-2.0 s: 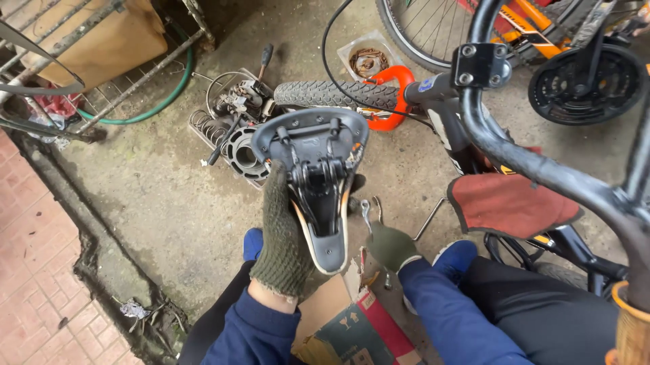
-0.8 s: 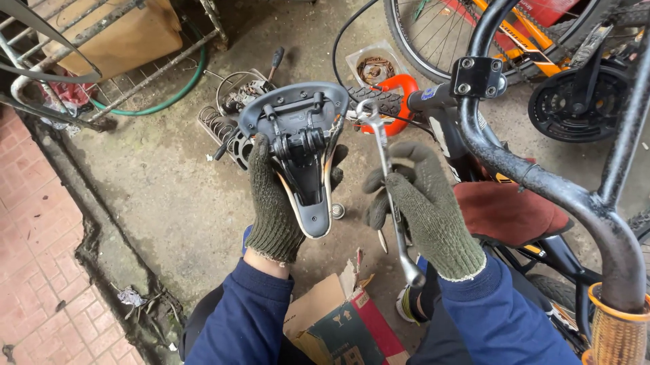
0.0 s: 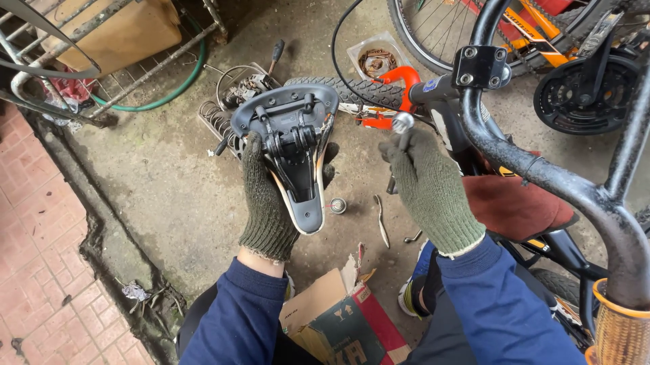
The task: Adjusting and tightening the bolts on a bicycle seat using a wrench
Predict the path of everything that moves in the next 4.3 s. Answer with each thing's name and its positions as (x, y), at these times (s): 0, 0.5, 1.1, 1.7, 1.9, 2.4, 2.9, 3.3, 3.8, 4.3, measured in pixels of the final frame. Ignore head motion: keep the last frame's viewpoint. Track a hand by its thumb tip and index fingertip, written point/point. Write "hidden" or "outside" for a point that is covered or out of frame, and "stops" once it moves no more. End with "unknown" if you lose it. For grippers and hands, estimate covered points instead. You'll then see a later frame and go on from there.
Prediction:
grey and black bicycle saddle: (291, 151) (308, 164) (316, 163) (315, 160) (312, 159) stops
silver offset ring wrench: (398, 157) (441, 182) (462, 182) (418, 179) (415, 179) (424, 194) (419, 202) (419, 206) (422, 197) (409, 206)
left hand: (255, 137)/(302, 117) (263, 137)/(325, 133) (283, 144)/(328, 132) (283, 142)/(331, 134) (280, 143)/(325, 130) (282, 142)/(322, 129) (281, 143)/(318, 128) (279, 147)/(315, 129) (283, 147)/(316, 129) (271, 142)/(315, 128)
right hand: (391, 151)/(392, 152) (433, 177)/(462, 181) (459, 179)/(485, 170) (406, 167)/(398, 133) (395, 181)/(395, 164) (416, 193)/(413, 181) (413, 204)/(406, 192) (414, 207)/(407, 195) (418, 199)/(410, 189) (404, 210)/(400, 194)

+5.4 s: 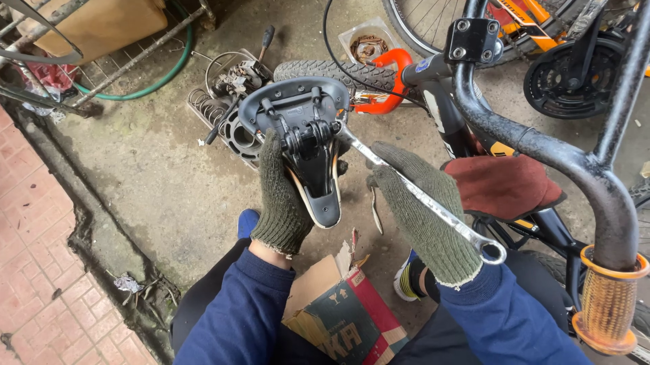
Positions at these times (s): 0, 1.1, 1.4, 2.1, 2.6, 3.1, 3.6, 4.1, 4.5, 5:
grey and black bicycle saddle: (304, 144) (310, 152) (312, 153) (337, 171) (333, 186) (318, 213) (323, 270) (336, 301) (320, 315) (313, 312)
silver offset ring wrench: (416, 193) (416, 207) (392, 213) (458, 168) (442, 126) (426, 148) (436, 206) outside outside outside
left hand: (266, 130)/(326, 117) (274, 139)/(322, 134) (295, 134)/(341, 137) (317, 154)/(348, 153) (313, 168)/(340, 162) (297, 193)/(321, 188) (295, 251)/(342, 250) (302, 302)/(322, 285) (291, 321)/(312, 305) (282, 314)/(303, 299)
right hand: (377, 168)/(385, 144) (379, 181)/(384, 154) (357, 191)/(360, 158) (397, 149)/(394, 150) (377, 158)/(395, 111) (368, 221)/(360, 202) (373, 243)/(374, 214) (397, 341)/(403, 316) (361, 361)/(359, 340) (404, 328)/(394, 313)

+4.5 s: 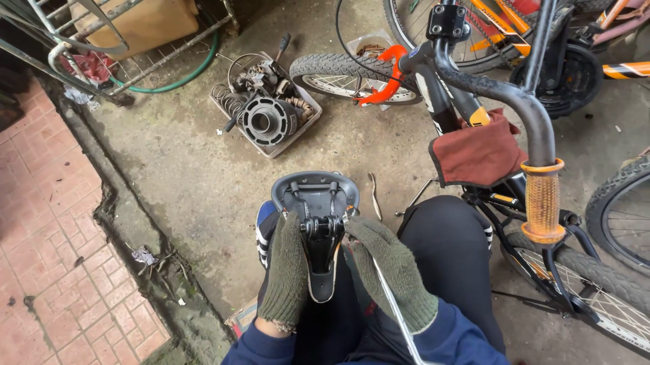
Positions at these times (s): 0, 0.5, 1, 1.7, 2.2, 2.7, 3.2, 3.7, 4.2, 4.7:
grey and black bicycle saddle: (319, 229) (313, 224) (307, 217) (312, 217) (316, 218) (327, 221) (324, 220) (319, 215) (319, 213) (316, 211)
silver offset ring wrench: (387, 291) (427, 264) (433, 206) (436, 206) (410, 205) (375, 220) (404, 215) (458, 249) (421, 249) (385, 273)
left hand: (296, 229)/(313, 224) (290, 221)/(306, 217) (280, 208)/(297, 211) unknown
right hand: (350, 244)/(349, 224) (383, 221)/(376, 212) (394, 217)/(384, 213) (390, 210)/(380, 200) (380, 214)/(382, 202) (346, 224)/(366, 234) (380, 214)/(379, 215) (423, 226)/(421, 211) (389, 273)/(387, 260) (360, 261)/(359, 254)

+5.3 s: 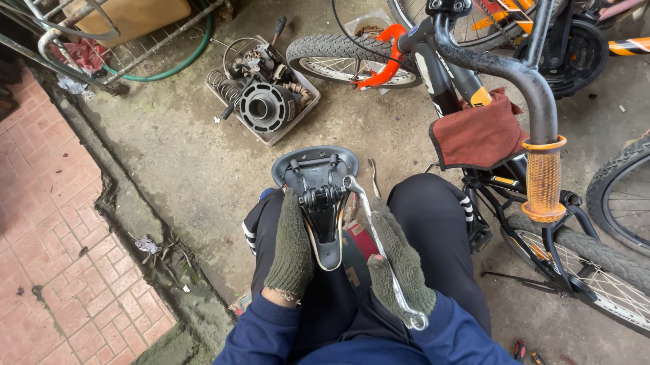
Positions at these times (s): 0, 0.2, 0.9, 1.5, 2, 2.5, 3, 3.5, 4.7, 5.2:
grey and black bicycle saddle: (320, 201) (321, 200) (320, 200) (321, 201) (318, 208) (301, 213) (296, 208) (297, 207) (304, 206) (304, 205)
silver offset ring wrench: (382, 253) (386, 249) (383, 256) (382, 258) (400, 265) (390, 247) (378, 202) (360, 195) (373, 190) (375, 188)
left hand: (277, 242)/(286, 233) (277, 241)/(287, 233) (282, 237)/(290, 227) (305, 198)/(316, 185) (309, 203)/(313, 181) (299, 223)/(272, 184) (299, 228)/(275, 195) (306, 233)/(274, 191) (307, 223)/(290, 189) (306, 218)/(289, 187)
right hand: (369, 251)/(377, 218) (371, 253)/(376, 218) (367, 253)/(365, 230) (364, 255)/(363, 236) (383, 260)/(378, 257) (374, 230)/(366, 249) (372, 188)/(361, 203) (355, 183)/(356, 188) (364, 181)/(360, 171) (355, 195)/(365, 174)

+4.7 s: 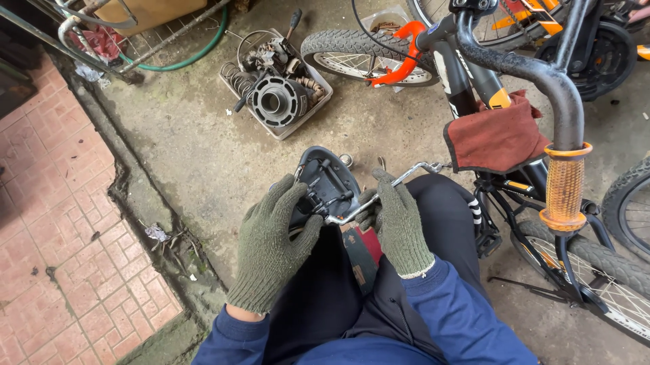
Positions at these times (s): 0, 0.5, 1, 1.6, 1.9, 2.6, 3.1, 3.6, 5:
silver offset ring wrench: (386, 190) (389, 188) (388, 188) (404, 197) (390, 199) (410, 238) (373, 272) (361, 269) (369, 270)
left hand: (319, 220)/(304, 186) (319, 215)/(303, 184) (321, 216)/(305, 184) (321, 213)/(304, 183) (321, 216)/(304, 183) (322, 212)/(303, 181) (324, 204)/(298, 181) (325, 204)/(296, 181) (329, 214)/(293, 177)
right hand: (377, 181)/(373, 170) (368, 194)/(379, 173) (365, 201)/(371, 183) (369, 206)/(377, 188) (366, 200)/(367, 198) (373, 225)/(372, 208) (350, 247)/(348, 235) (345, 250)/(338, 237) (346, 243)/(344, 236)

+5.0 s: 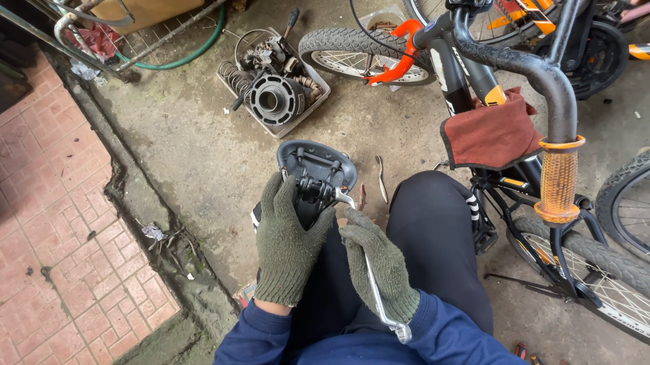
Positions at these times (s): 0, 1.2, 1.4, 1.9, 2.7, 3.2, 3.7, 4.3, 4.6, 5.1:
silver offset ring wrench: (368, 266) (407, 181) (392, 156) (398, 165) (355, 202) (352, 198) stops
left hand: (328, 211)/(292, 174) (328, 214)/(298, 178) (323, 219)/(295, 179) (318, 225)/(295, 181) (322, 226)/(302, 185) (322, 227)/(303, 184) (320, 225)/(300, 180) (312, 230)/(300, 183) (314, 236)/(309, 185) (322, 223)/(300, 179)
right hand: (344, 240)/(343, 232) (376, 165)/(370, 148) (373, 151)/(373, 136) (387, 154)/(384, 145) (314, 205)/(322, 195) (309, 213)/(320, 201) (299, 203)/(334, 187) (306, 217)/(330, 188) (308, 211)/(331, 185) (314, 212)/(331, 187)

